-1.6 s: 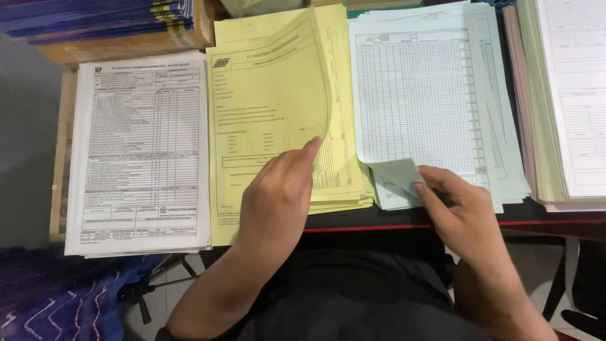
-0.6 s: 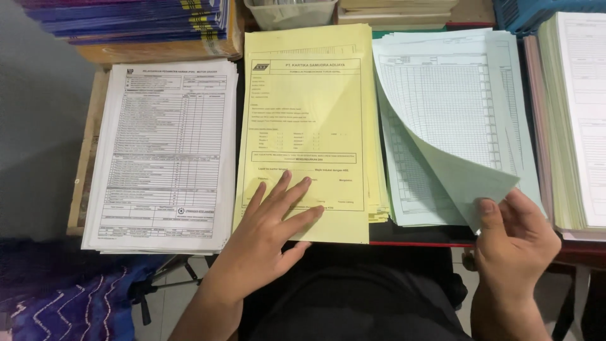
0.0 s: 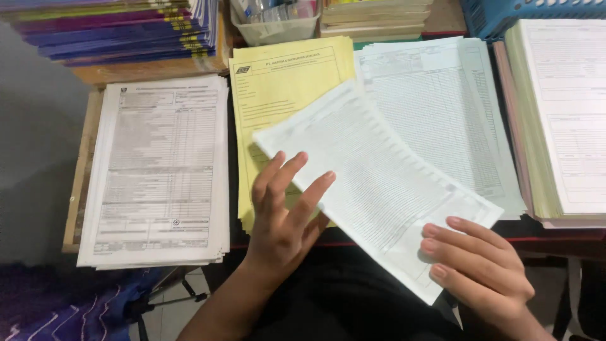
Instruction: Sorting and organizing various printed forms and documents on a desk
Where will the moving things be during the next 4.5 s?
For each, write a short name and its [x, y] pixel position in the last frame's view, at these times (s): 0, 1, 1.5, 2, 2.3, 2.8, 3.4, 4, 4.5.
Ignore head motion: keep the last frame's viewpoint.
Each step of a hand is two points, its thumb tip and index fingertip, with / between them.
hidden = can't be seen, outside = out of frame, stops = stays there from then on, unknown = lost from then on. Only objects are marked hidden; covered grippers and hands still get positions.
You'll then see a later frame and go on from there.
pale green grid sheet: [377, 185] outside outside outside outside stops
left hand: [334, 206]/[328, 180] [412, 233]/[416, 220] [415, 220]/[416, 206] [392, 220]/[417, 208] [411, 229]/[409, 214] [383, 162]/[378, 132] [418, 134]/[400, 91] [425, 126]/[401, 79] [438, 180]/[416, 119]

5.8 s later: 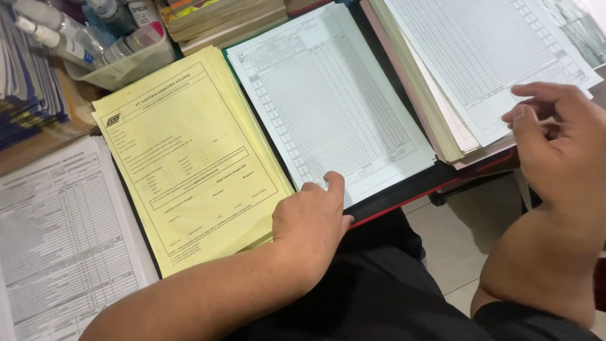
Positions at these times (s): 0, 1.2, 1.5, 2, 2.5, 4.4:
pale green grid sheet: [483, 47] [482, 49] [481, 38] [479, 59] [480, 60] [545, 93]
left hand: [352, 220]/[328, 176] [289, 284]/[289, 266] [294, 277]/[294, 264] [294, 274]/[296, 260] [295, 274]/[296, 259] [288, 274]/[289, 262]
right hand: [522, 106]/[516, 91] [495, 146]/[497, 148] [508, 129]/[504, 129] [482, 152]/[477, 138] [482, 147]/[471, 141] outside

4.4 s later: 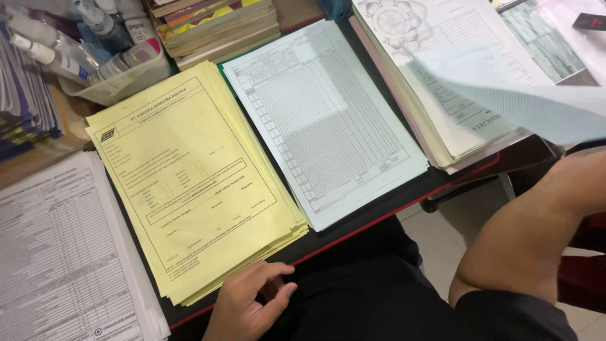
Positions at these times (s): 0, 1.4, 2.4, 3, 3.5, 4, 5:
yellow printed form: [192, 180] [192, 180] [192, 180] [192, 180] [192, 180] [192, 180] [178, 176]
pale green grid sheet: [526, 102] [350, 158] [321, 126] [327, 120] stops
stack of yellow forms: [196, 183] [196, 183] [196, 183] [196, 183] [196, 183] [195, 179] [182, 175]
left hand: [292, 285]/[293, 272] [331, 235]/[339, 226] [313, 238]/[301, 217] [301, 231]/[280, 194] [185, 247]/[119, 241] [171, 263]/[137, 245] [140, 247]/[110, 217]
right hand: [587, 99]/[589, 78] [434, 132]/[486, 55] [379, 195]/[351, 183] [383, 184]/[357, 173] [275, 232]/[263, 190] [263, 244]/[257, 199] [281, 234]/[268, 190]

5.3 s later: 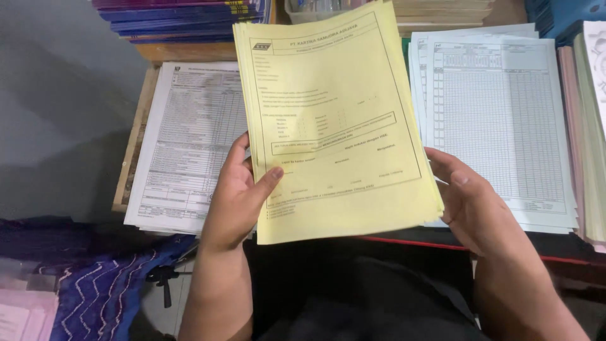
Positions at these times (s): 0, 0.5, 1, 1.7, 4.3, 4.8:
yellow printed form: [333, 126] [373, 70] [387, 68] [389, 70] [337, 116] [337, 116]
stack of yellow forms: [333, 126] [373, 70] [387, 71] [389, 71] [313, 116] [313, 116]
white form with flower drawing: [597, 95] [597, 95] [597, 95] [597, 95] hidden [394, 202]
left hand: [281, 168]/[263, 129] [295, 144]/[280, 110] [312, 103]/[253, 60] [308, 97]/[239, 48] [290, 178]/[272, 144] [270, 214]/[256, 153]
right hand: [455, 172]/[419, 151] [439, 120]/[433, 87] [508, 70]/[572, 28] [465, 92]/[516, 43] unknown

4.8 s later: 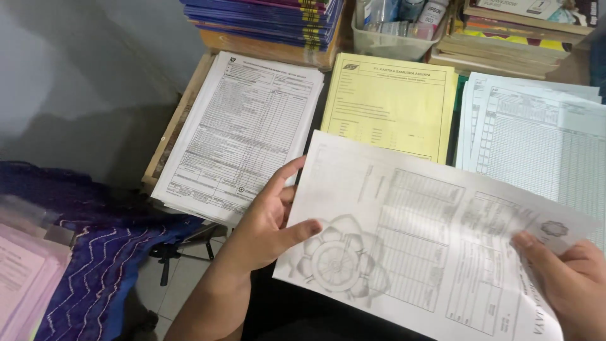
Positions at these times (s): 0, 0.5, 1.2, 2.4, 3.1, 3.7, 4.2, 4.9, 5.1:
pale green grid sheet: [544, 152] [544, 152] [544, 152] [544, 152] [544, 152] [544, 152] [576, 145] outside outside
stack of pale blue-green grid forms: [535, 147] [535, 147] [535, 147] [535, 147] [535, 147] [535, 147] [562, 157] [594, 169] outside
white form with flower drawing: [431, 237] [259, 140] [240, 140] stops
left hand: [316, 223]/[305, 159] [199, 180]/[189, 157] [226, 212]/[183, 174] [367, 224]/[367, 207] [407, 233]/[405, 224] [402, 235]/[400, 223] [403, 232]/[399, 223] [468, 242]/[446, 183] [463, 220]/[447, 171]
right hand: [520, 234]/[510, 244] [551, 248]/[542, 208] [564, 261]/[575, 218] [557, 265]/[576, 229] [483, 231]/[475, 197] [478, 182]/[453, 172] [486, 175]/[472, 172] [489, 203]/[497, 205] [455, 230]/[456, 188]

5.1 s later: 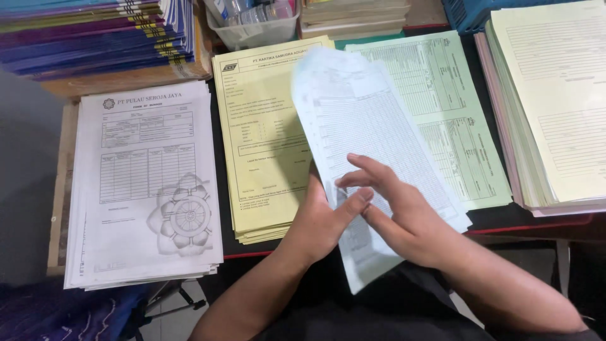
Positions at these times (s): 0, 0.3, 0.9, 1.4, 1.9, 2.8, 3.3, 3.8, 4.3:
pale green grid sheet: [374, 156] [375, 150] [329, 80] [318, 79] [311, 76] [307, 79] [372, 134] [422, 126] [430, 111]
stack of pale blue-green grid forms: [374, 156] [371, 149] [332, 75] [324, 71] [316, 69] [309, 76] [366, 133] [413, 127] [423, 112]
left hand: [365, 190]/[343, 144] [329, 177]/[336, 155] [229, 168]/[188, 125] [179, 158]/[147, 146] [210, 137]/[132, 127] [225, 157]/[194, 128] [326, 162]/[322, 125] [393, 129]/[385, 101] [416, 152]/[377, 101]
right hand: [365, 200]/[353, 160] [399, 170]/[404, 128] [424, 106]/[455, 78] [419, 89]/[484, 23] [383, 90]/[414, 65] [362, 129]/[372, 100] [452, 151]/[457, 104] [503, 179]/[493, 146] [506, 167]/[498, 136]

